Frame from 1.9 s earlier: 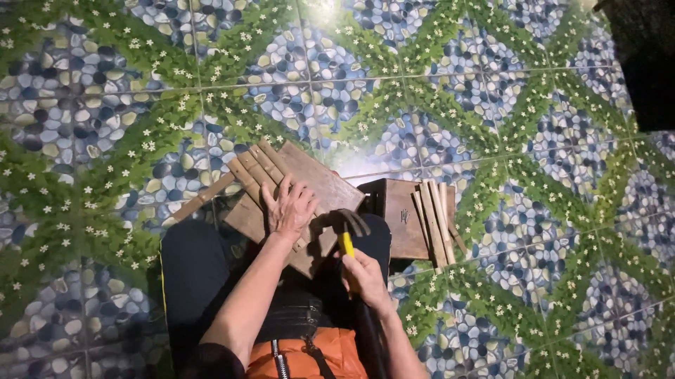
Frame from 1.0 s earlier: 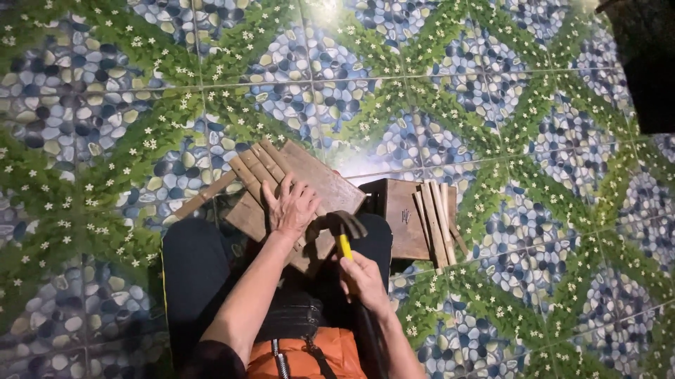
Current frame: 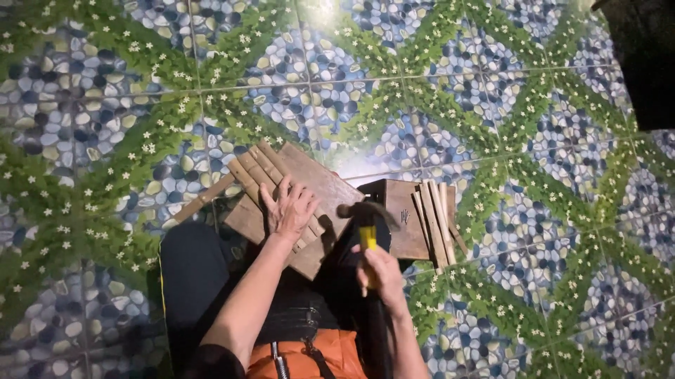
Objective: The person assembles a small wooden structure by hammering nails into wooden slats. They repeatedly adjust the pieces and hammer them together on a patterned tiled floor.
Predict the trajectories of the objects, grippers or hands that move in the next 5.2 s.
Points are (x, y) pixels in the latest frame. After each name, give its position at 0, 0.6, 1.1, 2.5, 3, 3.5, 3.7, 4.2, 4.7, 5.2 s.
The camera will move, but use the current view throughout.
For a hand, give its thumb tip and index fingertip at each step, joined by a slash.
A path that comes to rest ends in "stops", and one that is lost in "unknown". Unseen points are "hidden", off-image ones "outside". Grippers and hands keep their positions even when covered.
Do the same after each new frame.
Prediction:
claw hammer with yellow and black handle: (368, 247) (356, 250) (349, 253) (346, 255) (346, 256) (371, 249) stops
bamboo slat panel with two crosspieces: (270, 194) (270, 193) (269, 193) (269, 194) (268, 194) (273, 198) (271, 202) (252, 226) (241, 269) (264, 270)
left hand: (294, 199)/(266, 181) (313, 198)/(309, 197) (314, 198)/(307, 198) (314, 197)/(307, 200) (315, 204)/(313, 202) (304, 224)/(317, 204) (295, 229)/(309, 211) (279, 253)/(286, 244) (304, 276)/(301, 293) (325, 280)/(324, 290)
right hand: (365, 251)/(351, 253) (363, 251)/(349, 251) (346, 257)/(337, 261) (342, 259)/(337, 271) (343, 260)/(335, 264) (364, 249)/(357, 248) stops

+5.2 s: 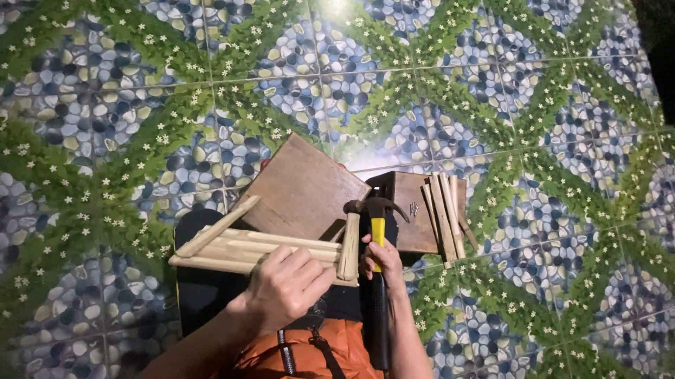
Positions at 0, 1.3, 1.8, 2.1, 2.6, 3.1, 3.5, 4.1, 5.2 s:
claw hammer with yellow and black handle: (378, 241) (380, 240) (380, 241) (381, 241) (381, 239) (385, 244) (388, 251) (380, 288) (389, 290)
bamboo slat panel with two crosspieces: (266, 251) (317, 247) (317, 251) (316, 248) (317, 246) (271, 205) (257, 184) (300, 191) (288, 209)
left hand: (326, 263)/(325, 272) (312, 253)/(312, 250) (303, 265)/(306, 266) (309, 266)/(307, 266) (292, 259)/(289, 257) (216, 188)/(207, 186) (241, 205)/(222, 198) (298, 226)/(295, 208) (301, 209)/(302, 186)
right hand: (370, 243)/(364, 240) (373, 245)/(368, 246) (375, 245)/(365, 240) (374, 246)/(366, 241) (373, 244)/(372, 246) (377, 249)/(371, 243) (379, 256)/(373, 249) (366, 297)/(364, 293) (378, 296)/(371, 277)

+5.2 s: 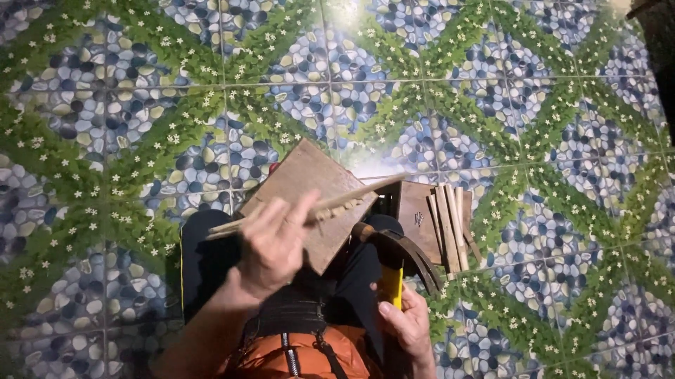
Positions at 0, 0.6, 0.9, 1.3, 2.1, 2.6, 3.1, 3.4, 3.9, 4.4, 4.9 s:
claw hammer with yellow and black handle: (393, 298) (390, 284) (376, 263) (359, 251) (381, 237) (374, 242) (381, 245) (394, 235) (410, 194) (403, 199) (393, 202)
bamboo slat panel with two crosspieces: (301, 213) (249, 192) (260, 206) (256, 201) (271, 202) (270, 203) (290, 190) stops
left hand: (313, 213)/(315, 191) (316, 189)/(310, 202) (310, 197)/(310, 207) (306, 197)/(305, 204) (318, 223)/(299, 194) (294, 239)/(302, 190) (322, 218)/(329, 197) (325, 224)/(331, 201) (319, 219)/(328, 187) stops
right hand: (382, 304)/(375, 285) (378, 294)/(373, 282) (365, 272)/(362, 266) (348, 259)/(356, 264) (374, 239)/(371, 246) (368, 246)/(364, 251) (377, 247)/(367, 245) (391, 240)/(385, 240) (403, 192)/(401, 199) (397, 197)/(397, 207) (387, 202)/(390, 209)

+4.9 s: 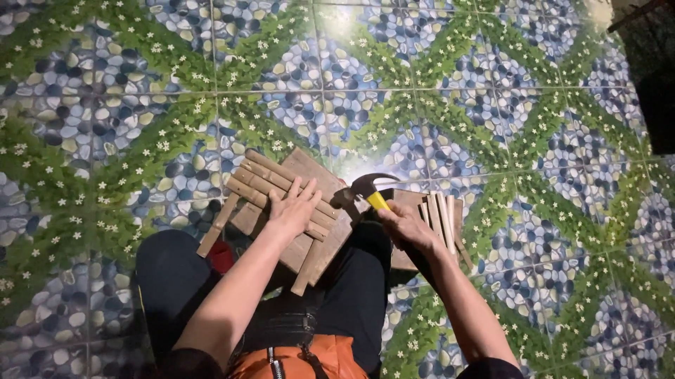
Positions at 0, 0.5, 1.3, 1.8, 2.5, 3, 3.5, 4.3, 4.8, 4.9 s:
claw hammer with yellow and black handle: (384, 211) (384, 214) (391, 201) (393, 199) (377, 219) (378, 219) (387, 210) (388, 213) (374, 230) (377, 224)
left hand: (308, 228)/(319, 194) (320, 230)/(321, 194) (326, 194)/(318, 170) (325, 194)/(314, 170) (326, 195)/(315, 171) (326, 195)/(315, 172) (326, 195)/(316, 172) (320, 193)/(315, 179) stops
right hand: (378, 210)/(381, 217) (375, 212)/(379, 218) (384, 196)/(386, 208) (381, 192)/(385, 206) (374, 206)/(376, 216) (371, 213)/(374, 219) (377, 202)/(378, 212) (375, 212)/(383, 223) (361, 230)/(371, 231) (363, 227)/(373, 227)

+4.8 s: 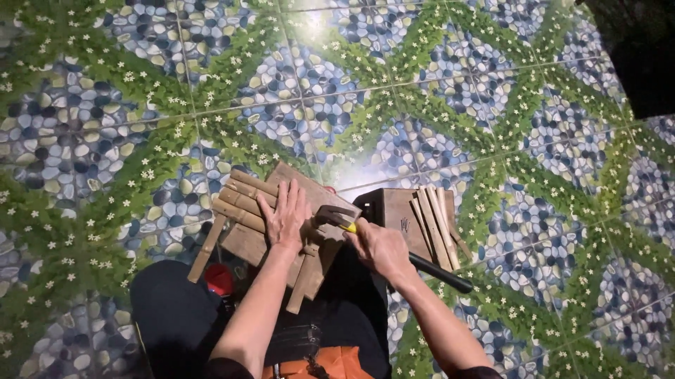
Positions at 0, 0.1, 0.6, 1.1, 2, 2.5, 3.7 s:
left hand: (307, 203)/(301, 190) (307, 203)/(300, 191) (308, 201)/(302, 189) (308, 201)/(303, 190) (306, 204)/(299, 206) stops
right hand: (351, 236)/(361, 235) (353, 233)/(363, 232) (354, 238)/(361, 234) (350, 238)/(355, 234) (342, 233)/(346, 235) (354, 234)/(355, 226) (344, 225)/(345, 222)

